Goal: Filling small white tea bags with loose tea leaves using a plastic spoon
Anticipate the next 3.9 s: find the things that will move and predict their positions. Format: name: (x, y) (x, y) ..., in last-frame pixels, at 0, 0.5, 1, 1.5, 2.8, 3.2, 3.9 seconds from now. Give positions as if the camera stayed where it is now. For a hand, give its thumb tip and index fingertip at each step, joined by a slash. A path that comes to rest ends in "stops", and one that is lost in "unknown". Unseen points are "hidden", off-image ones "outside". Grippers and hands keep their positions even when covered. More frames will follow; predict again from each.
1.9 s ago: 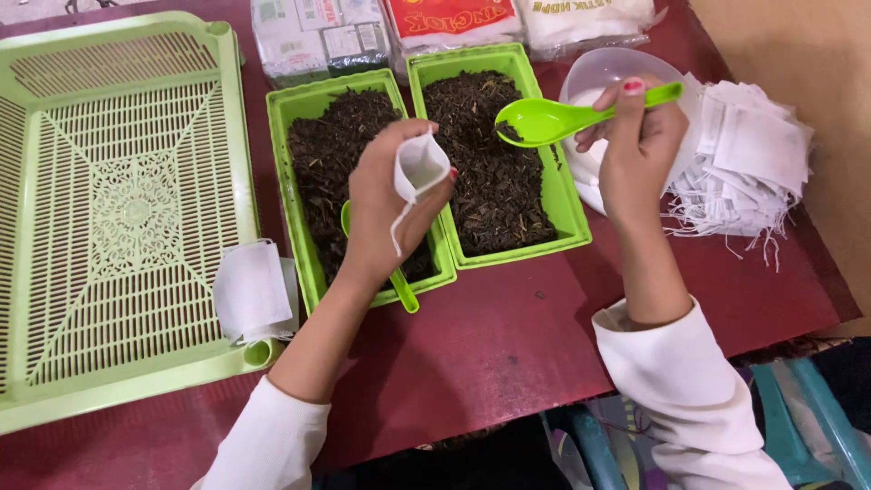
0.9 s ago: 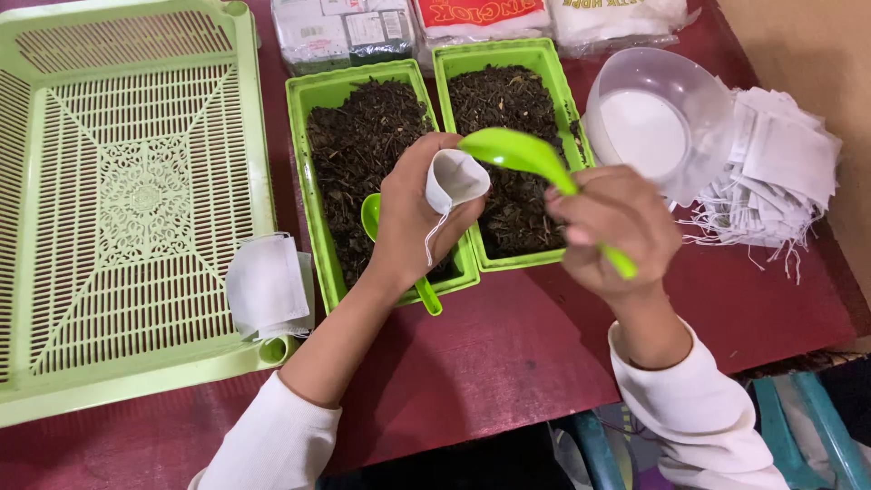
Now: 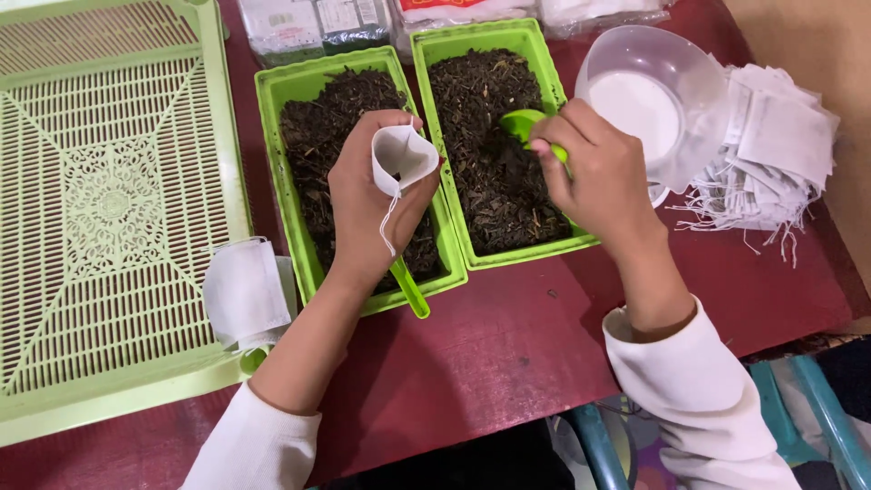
green plastic spoon: (536, 132) (550, 114) (555, 77) (539, 114) (538, 132) (555, 104) (543, 124)
right hand: (543, 136)/(535, 142) (562, 121)/(554, 126) (564, 97)/(559, 89) (558, 119)/(540, 123) (561, 112)/(547, 128) (579, 96)/(564, 104) (570, 115)/(554, 123)

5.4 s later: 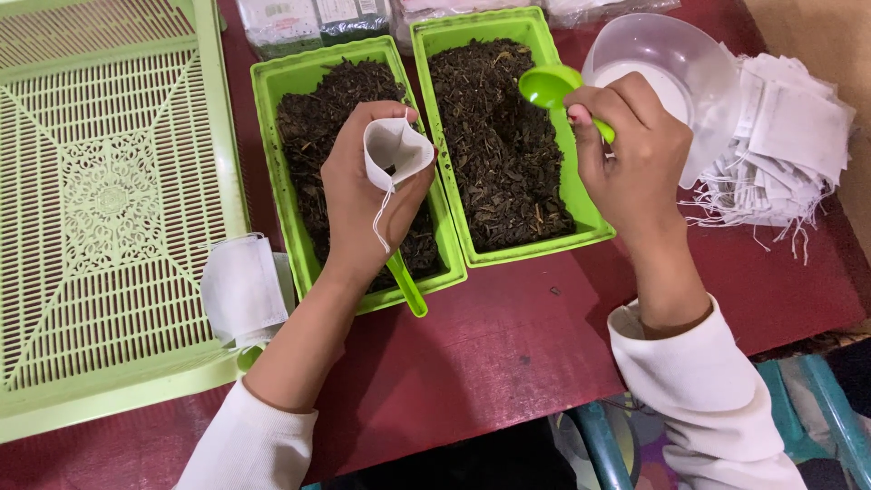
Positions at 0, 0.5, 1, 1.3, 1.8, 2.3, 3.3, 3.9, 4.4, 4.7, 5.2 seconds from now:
green plastic spoon: (561, 94) (554, 153) (517, 160) (538, 132) (542, 142) (550, 138) (553, 183) (544, 165) (536, 174) (547, 194) (547, 194)
white drawstring tea bag: (396, 152) (398, 152) (399, 153) (397, 152) (397, 151) (396, 152) (449, 185) (425, 166) (409, 193) (438, 221) (439, 210)
left hand: (429, 149)/(414, 125) (434, 149)/(416, 126) (432, 150)/(417, 125) (429, 149)/(414, 125) (432, 148)/(414, 123) (429, 150)/(414, 125) (460, 203)/(458, 156) (460, 181)/(450, 144) (387, 200)/(442, 133) (441, 221)/(506, 179) (433, 214)/(497, 159)
right hand: (578, 101)/(569, 105) (557, 118)/(560, 135) (534, 141)/(528, 156) (552, 113)/(551, 125) (549, 124)/(556, 142) (575, 94)/(562, 129) (625, 182)/(591, 187) (586, 234)/(570, 203) (559, 175)/(571, 192) (547, 167)/(541, 146) (469, 240)/(481, 192)

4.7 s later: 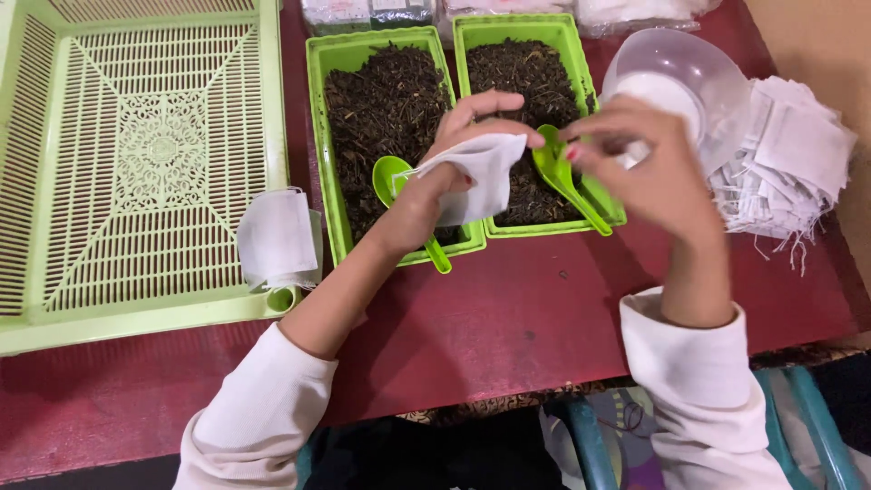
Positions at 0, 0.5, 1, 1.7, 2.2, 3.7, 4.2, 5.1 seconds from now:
white drawstring tea bag: (472, 177) (469, 175) (544, 107) (518, 153) (540, 148) (679, 92) (688, 92) (695, 95)
left hand: (477, 173)/(534, 147) (469, 169)/(529, 127) (510, 177)/(511, 111) (497, 172)/(500, 144) (516, 172)/(511, 146) (472, 133)/(493, 144) (475, 130)/(489, 147) (479, 132)/(485, 150)
right hand: (569, 151)/(564, 132) (490, 212)/(507, 167) (548, 148)/(556, 120) (518, 180)/(529, 131) (526, 175)/(521, 135) (699, 90)/(710, 96) (719, 89)/(731, 70) outside/(870, 91)

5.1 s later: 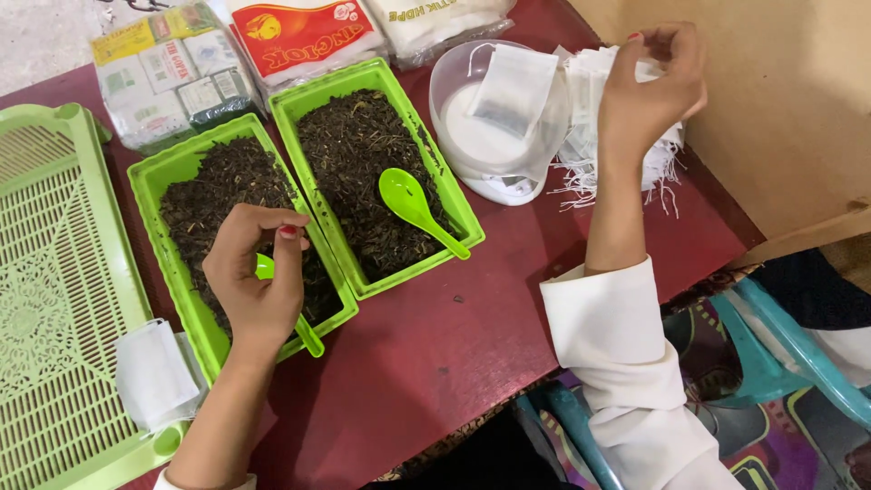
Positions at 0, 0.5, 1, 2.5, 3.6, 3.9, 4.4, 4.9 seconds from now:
white drawstring tea bag: (513, 91) (513, 91) (511, 90) (343, 207) (329, 175) (331, 201) (87, 379) (26, 444)
left hand: (282, 218)/(306, 225) (282, 217)/(306, 226) (280, 221)/(304, 229) (360, 234)/(349, 214) (347, 221)/(341, 202) (325, 239)/(316, 231) (98, 464)/(73, 344) outside
right hand: (643, 41)/(641, 48) (590, 51)/(604, 39) (553, 61)/(556, 57) (378, 185)/(377, 181) (362, 196)/(365, 178) (366, 178)/(370, 163) (158, 324)/(140, 343) (53, 399)/(39, 418)

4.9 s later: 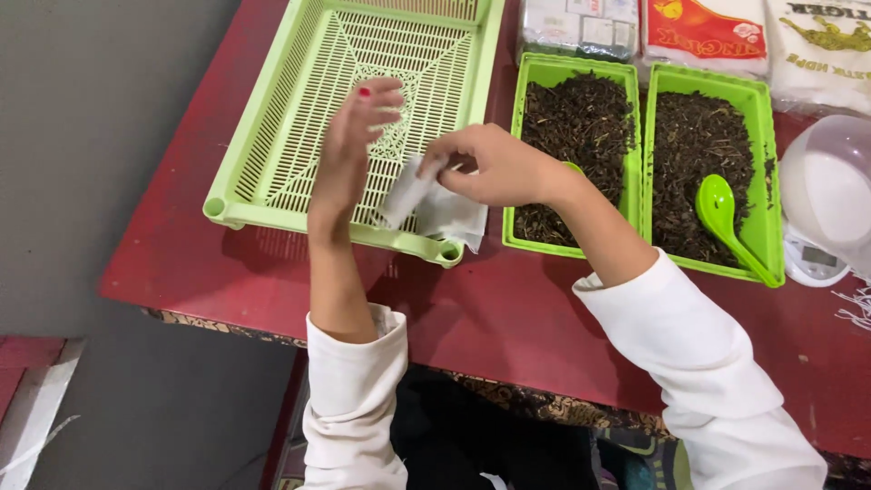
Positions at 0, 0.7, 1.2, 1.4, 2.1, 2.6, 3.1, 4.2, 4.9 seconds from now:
white drawstring tea bag: (410, 191) (442, 200) (443, 202) (442, 203) (434, 188) (452, 189) (462, 187) (452, 205) (454, 205)
left hand: (375, 96)/(402, 88) (439, 196)/(463, 164) (441, 197)/(467, 173) (451, 197)/(467, 177) (443, 151)/(442, 144) (461, 152)/(463, 146) (438, 188)/(461, 145) (434, 186)/(448, 169) (441, 186)/(452, 169)
right hand: (446, 174)/(420, 180) (493, 192)/(475, 151) (489, 188)/(482, 168) (476, 196)/(479, 169) (490, 188)/(474, 187) (495, 194)/(484, 193) (507, 168)/(480, 142) (489, 208)/(479, 216) (485, 214)/(486, 216)

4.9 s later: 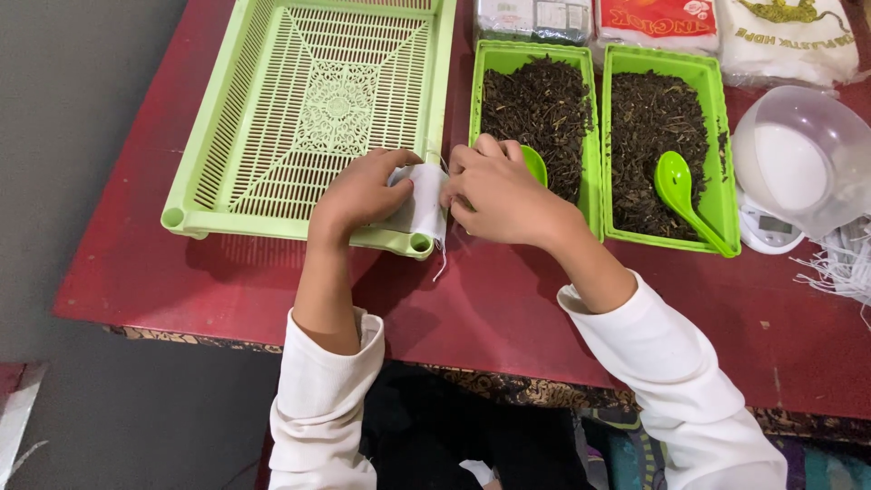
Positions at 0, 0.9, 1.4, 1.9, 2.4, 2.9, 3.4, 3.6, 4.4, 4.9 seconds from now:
left hand: (409, 180)/(419, 163) (409, 182)/(419, 163) (405, 183)/(419, 163) (410, 183)/(421, 162) (390, 134)/(381, 95) (668, 260)/(822, 281) (783, 421)/(844, 445) outside (623, 83)/(612, 102) (590, 71)/(577, 85)
right hand: (453, 207)/(455, 208) (469, 173)/(453, 173) (466, 164)/(461, 169) (460, 230)/(445, 236) (474, 200)/(441, 198) (540, 18)/(536, 23) (495, 53)/(530, 51) (519, 57)/(523, 75) (430, 307)/(389, 324) outside

